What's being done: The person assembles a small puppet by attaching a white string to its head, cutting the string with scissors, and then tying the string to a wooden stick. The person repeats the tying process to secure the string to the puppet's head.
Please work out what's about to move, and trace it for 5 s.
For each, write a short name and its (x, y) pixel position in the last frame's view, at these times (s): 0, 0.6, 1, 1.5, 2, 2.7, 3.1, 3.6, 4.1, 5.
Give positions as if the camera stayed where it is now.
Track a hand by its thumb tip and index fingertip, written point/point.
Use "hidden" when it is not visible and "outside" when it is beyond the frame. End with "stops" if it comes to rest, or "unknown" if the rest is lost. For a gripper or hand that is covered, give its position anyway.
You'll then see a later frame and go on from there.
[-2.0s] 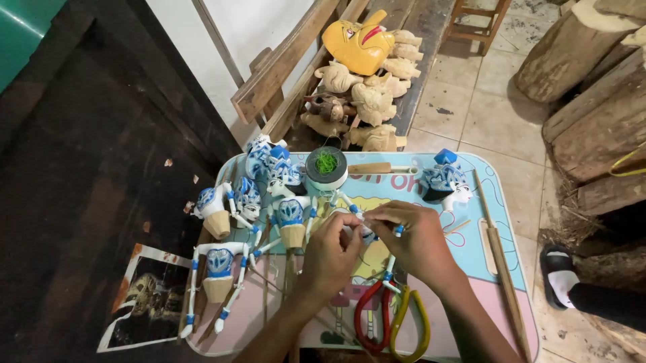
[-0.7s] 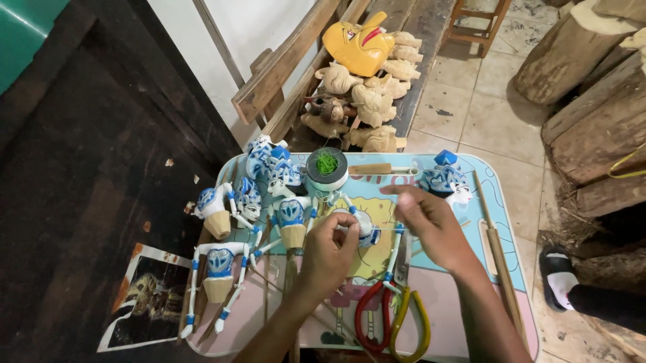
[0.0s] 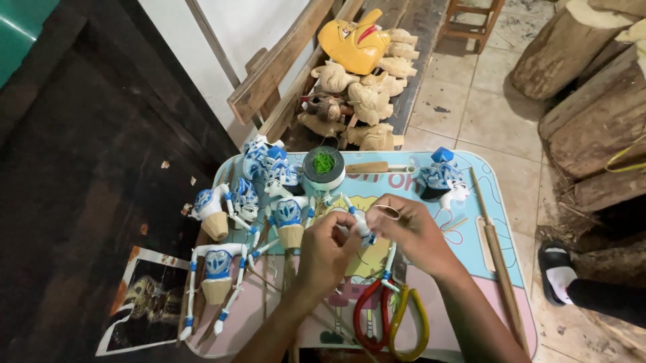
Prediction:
blue and white puppet body with jointed arms: (363, 232) (364, 235) (364, 233) (361, 234) (359, 234) (355, 236) (353, 240) (354, 239) (352, 242) (348, 245)
white string: (382, 211) (359, 225) (359, 222) (357, 223) (354, 222) (352, 223) (347, 227) (348, 222) (348, 226) (347, 228)
left hand: (361, 228)/(359, 229) (354, 227)/(358, 224) (360, 231)/(356, 221) (354, 229)/(350, 221) (350, 227)/(343, 218) (349, 230)/(346, 221) (347, 230)/(335, 224) (350, 228)/(344, 221) (347, 231)/(343, 233) (347, 238)/(341, 237)
right hand: (365, 215)/(363, 226) (371, 223)/(358, 217) (366, 227)/(358, 217) (360, 225)/(355, 219) (358, 227)/(353, 218) (357, 224)/(352, 228) stops

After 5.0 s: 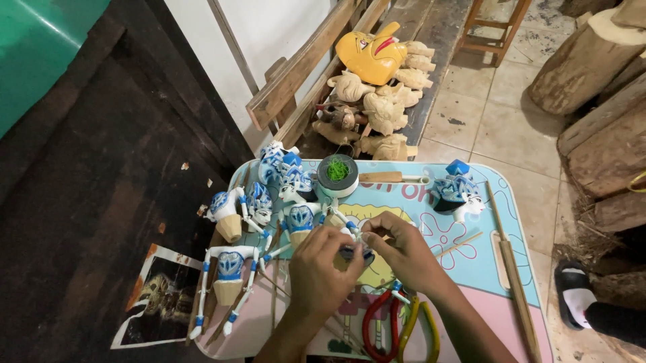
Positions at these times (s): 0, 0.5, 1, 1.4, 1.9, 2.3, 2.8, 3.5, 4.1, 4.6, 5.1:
white string: (358, 237) (358, 236) (358, 233) (360, 235) (354, 241) (351, 237) (343, 241) (349, 245) (348, 244) (347, 245) (342, 243)
left hand: (358, 246)/(352, 245) (354, 245)/(352, 244) (353, 241)/(350, 236) (359, 248)/(353, 235) (352, 247)/(348, 248) (341, 235)/(341, 235) (326, 229)/(329, 228) (347, 252)/(344, 243) (346, 253)/(347, 248) (344, 251)/(345, 250) (338, 237)/(336, 256)
right hand: (365, 234)/(361, 238) (366, 234)/(363, 237) (366, 235)/(362, 237) (367, 235)/(361, 238) (364, 239)/(362, 242) (363, 237)/(362, 243) (363, 240)/(364, 246) (359, 245)/(359, 247) (350, 254)/(343, 233) (352, 253)/(344, 246) (349, 254)/(343, 251)

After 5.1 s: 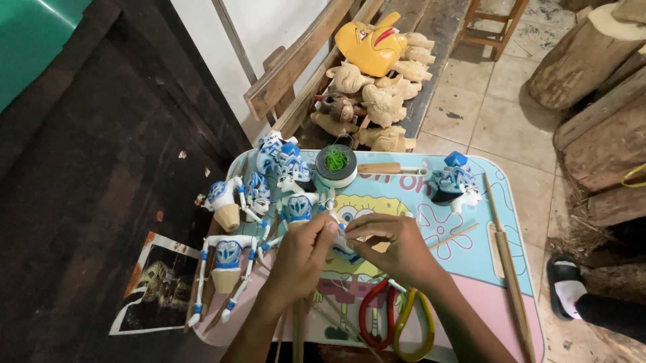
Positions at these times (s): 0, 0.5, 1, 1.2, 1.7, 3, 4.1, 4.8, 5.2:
blue and white puppet body with jointed arms: (346, 249) (344, 248) (343, 246) (343, 246) (345, 246) (347, 247) (362, 240) (368, 242) (369, 245)
white string: (340, 232) (337, 229) (336, 229) (333, 226) (328, 222) (326, 220) (369, 211) (376, 213) (379, 210)
left hand: (336, 226)/(334, 244) (326, 219)/(332, 235) (324, 213)/(335, 231) (317, 210)/(329, 228) (306, 206)/(317, 224) (303, 204)/(312, 221) (374, 216)/(370, 216) (379, 227)/(376, 215) (382, 219)/(381, 216)
right hand: (347, 243)/(341, 239) (346, 246)/(340, 239) (343, 248)/(343, 240) (345, 246)/(345, 240) (343, 246)/(345, 241) (341, 243)/(341, 238) (371, 212)/(371, 211) (380, 207)/(381, 209) (377, 204)/(377, 205)

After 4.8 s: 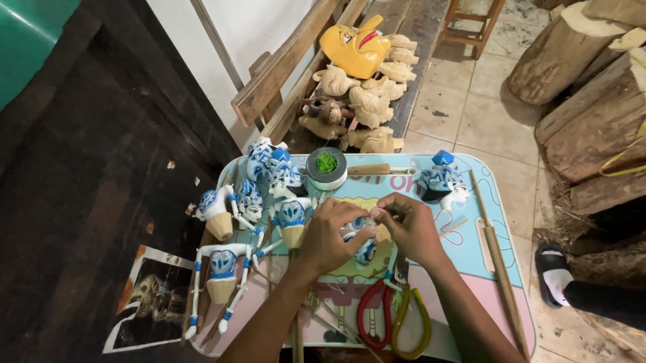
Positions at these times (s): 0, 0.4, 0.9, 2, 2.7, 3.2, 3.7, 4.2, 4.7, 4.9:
white string: (369, 216) (371, 213) (369, 217) (365, 214) (361, 212) (357, 204) (353, 202) stops
scissors with red and yellow handles: (398, 279) (398, 279) (398, 279) (389, 271) (389, 261) (398, 268) (383, 277) (395, 274) (400, 277) (401, 277)
left hand: (372, 229)/(369, 218) (375, 221)/(374, 219) (365, 218)/(368, 217) (362, 214)/(362, 215) (359, 214)/(361, 216) (356, 212)/(359, 211) (355, 207)/(359, 206) (357, 209)/(360, 209) stops
right hand: (373, 209)/(374, 212) (370, 207)/(370, 208) (409, 205)/(415, 215) (386, 234)/(397, 231) (397, 227)/(388, 222) (393, 225)/(390, 234) (382, 234)/(381, 249) (384, 232)/(386, 249) (378, 236)/(380, 255) (379, 235)/(381, 253)

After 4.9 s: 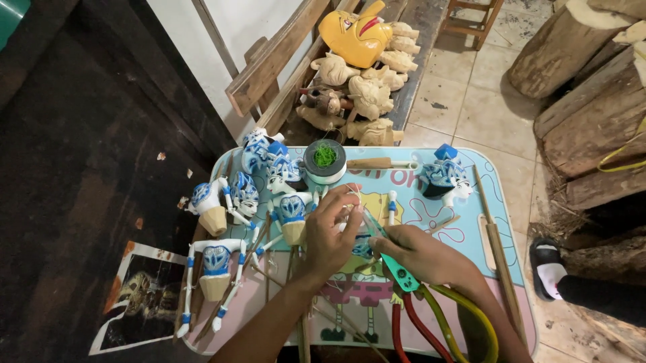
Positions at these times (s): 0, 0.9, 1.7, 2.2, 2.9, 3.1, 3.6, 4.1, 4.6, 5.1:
blue and white puppet body with jointed arms: (363, 240) (368, 218) (371, 216) (370, 215) (368, 214) (368, 214) stops
white string: (355, 194) (341, 191) (343, 195) (337, 192) (337, 192) (334, 190) (328, 190) (329, 188) (328, 185) (325, 183)
scissors with red and yellow handles: (409, 282) (382, 265) (375, 260) (368, 253) (364, 255) (362, 255) stops
left hand: (359, 207)/(364, 205) (346, 205)/(350, 207) (342, 206)/(347, 211) (335, 204)/(341, 204) (337, 203)/(344, 207) (336, 202)/(338, 205) (334, 203)/(337, 214) (336, 206)/(338, 214) (333, 201)/(335, 205) (331, 199)/(333, 204)
right hand: (379, 231)/(381, 249) (359, 230)/(364, 255) (355, 228)/(362, 255) (357, 242)/(355, 254) (355, 240)/(351, 252) (354, 240)/(353, 254) (350, 238)/(351, 255) (349, 240)/(353, 255) (354, 236)/(342, 246) (355, 236)/(342, 252)

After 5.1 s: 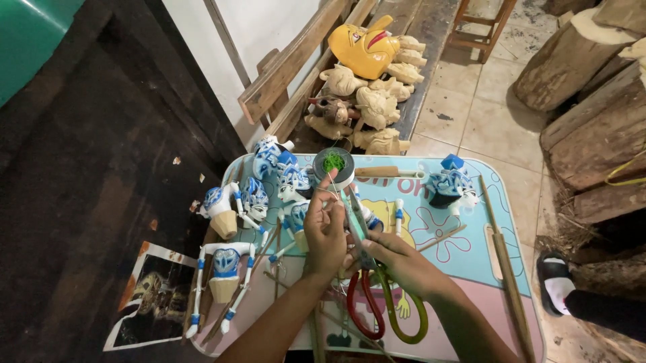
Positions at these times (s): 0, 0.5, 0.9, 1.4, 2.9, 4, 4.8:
blue and white puppet body with jointed arms: (371, 222) (368, 215) (368, 210) (369, 217) (376, 224) (376, 245) (378, 245)
white string: (334, 189) (326, 187) (322, 187) (328, 188) (325, 189) (357, 216) (362, 208)
scissors with red and yellow handles: (367, 260) (362, 263) (355, 258) (365, 245) (368, 241) (419, 241) (423, 248)
left hand: (340, 205)/(342, 209) (331, 198)/(331, 206) (328, 199)/(332, 200) (331, 203)/(333, 207) (329, 203)/(336, 200) (359, 220)/(367, 227) (357, 221)/(369, 218)
right hand: (363, 241)/(350, 256) (393, 283)/(341, 242) (375, 293)/(339, 248) (358, 254)/(344, 245) (379, 233)/(354, 229) (421, 259)/(407, 197) (410, 268)/(416, 211)

